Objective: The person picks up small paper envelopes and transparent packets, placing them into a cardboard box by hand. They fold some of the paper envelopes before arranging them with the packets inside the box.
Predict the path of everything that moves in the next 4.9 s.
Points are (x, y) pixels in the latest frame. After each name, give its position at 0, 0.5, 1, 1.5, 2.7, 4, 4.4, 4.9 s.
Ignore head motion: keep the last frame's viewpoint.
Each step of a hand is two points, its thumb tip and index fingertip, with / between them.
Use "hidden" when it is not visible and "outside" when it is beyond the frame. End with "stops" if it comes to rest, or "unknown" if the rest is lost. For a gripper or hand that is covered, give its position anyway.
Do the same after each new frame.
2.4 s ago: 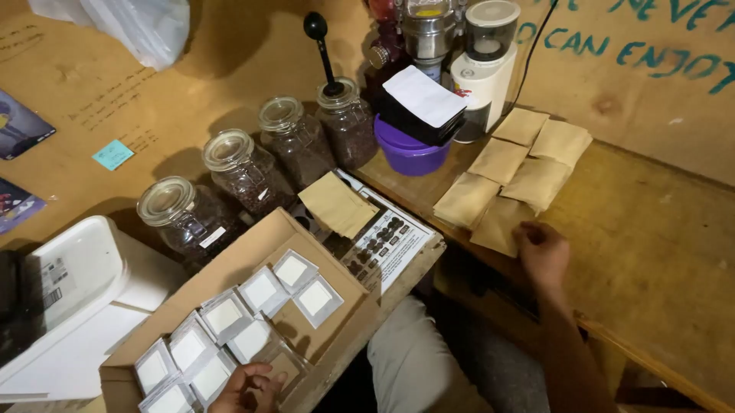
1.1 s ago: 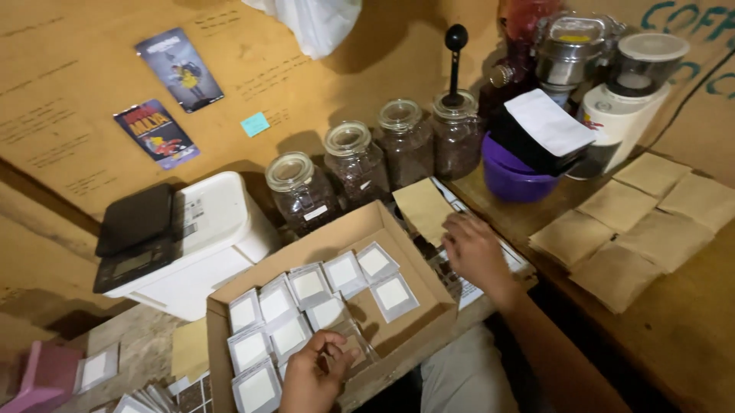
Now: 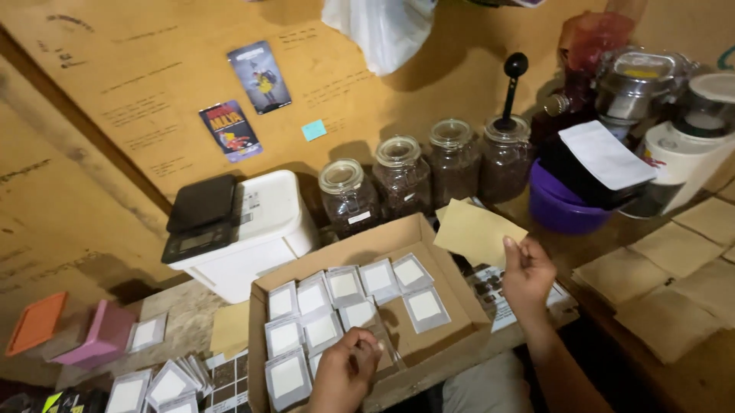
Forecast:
small brown paper envelope: (478, 234) (386, 299) (380, 308) (388, 312) (361, 332) (356, 328) (339, 335) (358, 348)
left hand: (372, 345)/(375, 352) (361, 347)/(359, 363) (343, 328)/(356, 337) (360, 336)/(358, 355) (358, 339)/(363, 354) (367, 348)/(370, 364) (361, 351)/(369, 359) (362, 357)/(370, 348)
right hand: (510, 241)/(523, 270) (415, 295)/(410, 292) (405, 300)/(409, 313) (414, 298)/(411, 291) (369, 362)/(365, 342) (377, 355)/(372, 344) (376, 354)/(378, 361) (381, 352)/(374, 347)

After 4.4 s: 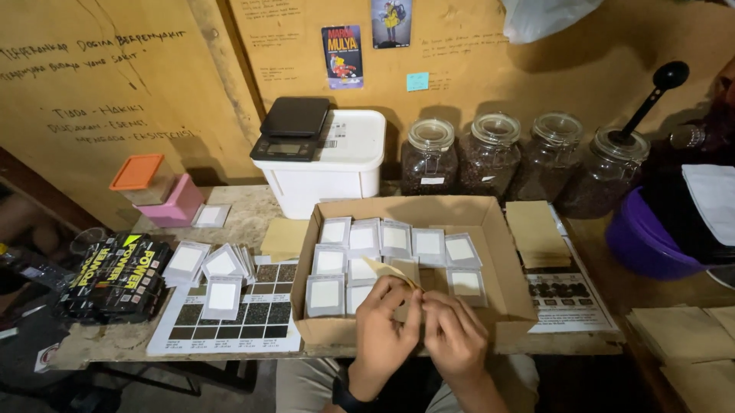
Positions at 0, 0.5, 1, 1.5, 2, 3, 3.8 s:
small brown paper envelope: (392, 273) (405, 291) (395, 290) (400, 290) (406, 292) (358, 267) (361, 269)
left hand: (415, 292)/(417, 302) (416, 297)/(421, 293) (365, 270)/(376, 246) (375, 276)/(381, 238) (392, 279)/(389, 238) (329, 251)/(346, 251) (329, 253)/(340, 247)
right hand: (426, 300)/(425, 307) (428, 301)/(424, 295) (422, 323)/(420, 316) (407, 326)/(405, 306) (404, 329)/(402, 293) (448, 325)/(431, 318) (458, 248)/(449, 234)

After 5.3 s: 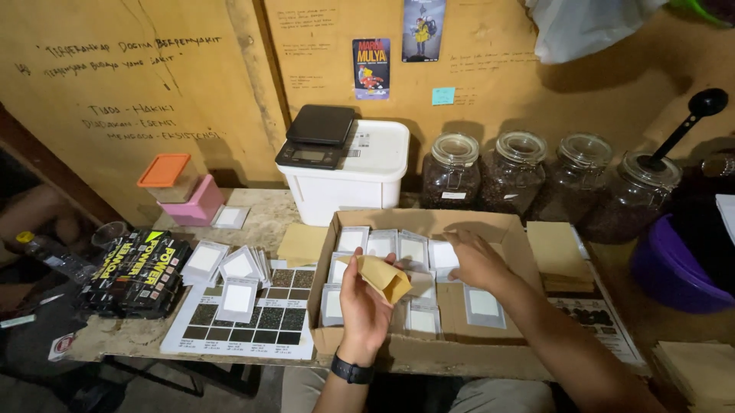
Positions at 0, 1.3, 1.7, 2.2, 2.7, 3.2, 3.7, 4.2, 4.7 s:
small brown paper envelope: (382, 278) (387, 266) (382, 267) (391, 269) (397, 272) (398, 272) (399, 275) (429, 247) (410, 270)
transparent packet with white square: (471, 259) (436, 289) (438, 301) (441, 299) (440, 302) (441, 299) (438, 301) (453, 282) hidden
left hand: (355, 260)/(362, 253) (359, 254)/(369, 251) (366, 260)/(361, 237) (379, 266)/(366, 235) (393, 274)/(371, 236) (398, 275)/(373, 237) (399, 282)/(374, 236) (412, 272)/(366, 236) (407, 264)/(369, 236)
right hand: (451, 280)/(440, 233) (438, 277)/(431, 264) (428, 291)/(427, 288) (432, 285)/(432, 281) (437, 293)/(437, 275) (437, 293)/(432, 272) (437, 293)/(429, 273) (454, 276)/(451, 265) (436, 290)/(436, 269)

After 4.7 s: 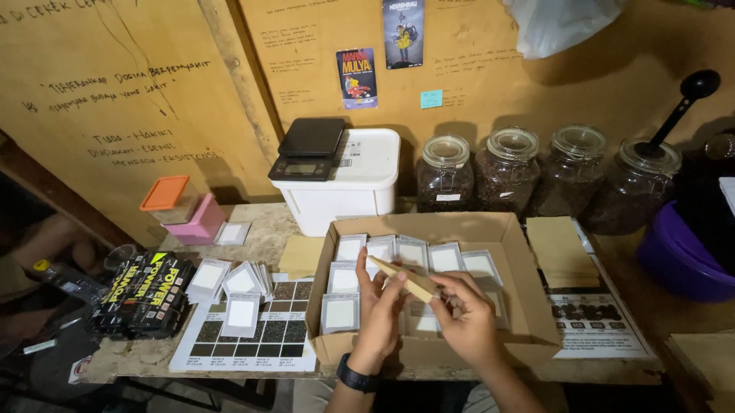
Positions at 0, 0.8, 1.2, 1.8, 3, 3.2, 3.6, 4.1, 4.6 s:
small brown paper envelope: (405, 279) (399, 278) (394, 275) (393, 277) (441, 281) (435, 276) (440, 301) (426, 296) (415, 284)
left hand: (401, 274)/(364, 246) (392, 271)/(374, 249) (385, 269)/(368, 249) (385, 271)/(373, 251) (427, 287)/(425, 276) (418, 283)/(417, 270) (450, 313)/(448, 295) (419, 280)/(433, 286) (408, 275)/(418, 279)
right hand: (433, 297)/(432, 276) (412, 309)/(410, 279) (417, 309)/(416, 285) (413, 317)/(412, 286) (470, 287)/(492, 263) (451, 286)/(450, 274) (460, 281)/(454, 287) (438, 296)/(425, 291) (439, 301)/(428, 298)

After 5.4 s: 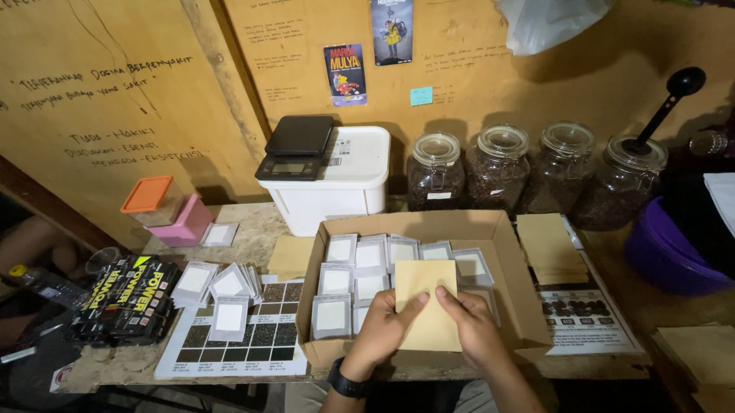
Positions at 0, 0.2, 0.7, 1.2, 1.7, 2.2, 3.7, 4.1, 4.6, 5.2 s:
small brown paper envelope: (427, 304) (428, 303) (421, 278) (426, 287) (443, 280) (727, 410) outside stops
left hand: (426, 295)/(437, 304) (436, 309)/(439, 291) (428, 299)/(431, 285) (425, 310)/(427, 311) (408, 287)/(409, 318) (425, 297)/(419, 321) (441, 322)/(429, 328) (447, 330)/(435, 330) (448, 335)/(439, 333) (451, 337)/(441, 334)
right hand: (439, 289)/(422, 295) (444, 284)/(424, 291) (440, 290)/(429, 312) (465, 283)/(460, 304) (481, 293)/(469, 286) outside (557, 271)/(562, 254) (538, 271)/(535, 256) (540, 265)/(548, 246) (558, 265)/(556, 230)

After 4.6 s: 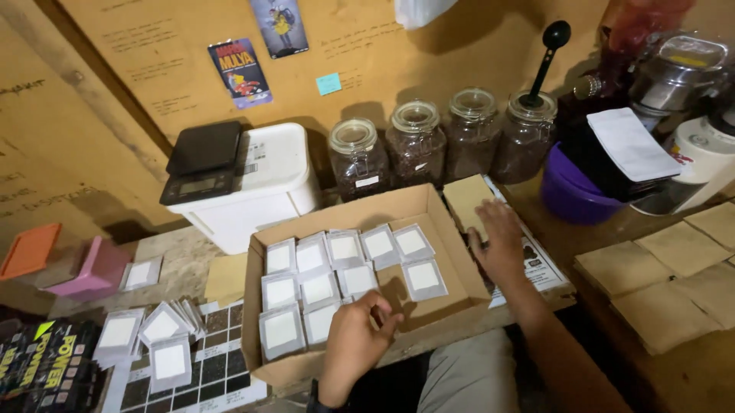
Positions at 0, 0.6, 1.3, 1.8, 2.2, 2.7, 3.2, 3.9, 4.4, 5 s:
small brown paper envelope: (470, 203) (470, 201) (490, 209) (398, 274) (389, 267) (389, 264) (377, 260) (367, 280) (368, 283) (350, 281)
left hand: (399, 316)/(390, 317) (403, 318)/(392, 317) (401, 318)/(389, 318) (368, 289)/(351, 311) (356, 284)/(356, 295) (354, 282)/(357, 289) (348, 280)/(353, 287) (374, 294)/(374, 298) (376, 297)/(377, 300) (368, 297)/(370, 300)
right hand: (472, 228)/(476, 208) (487, 224)/(480, 192) (525, 214)/(519, 219) (426, 260)/(422, 257) (416, 272)/(424, 249) (416, 271)/(422, 249) (412, 269)/(417, 252) (383, 304)/(378, 289) (385, 305)/(380, 294) (384, 293)/(375, 305)

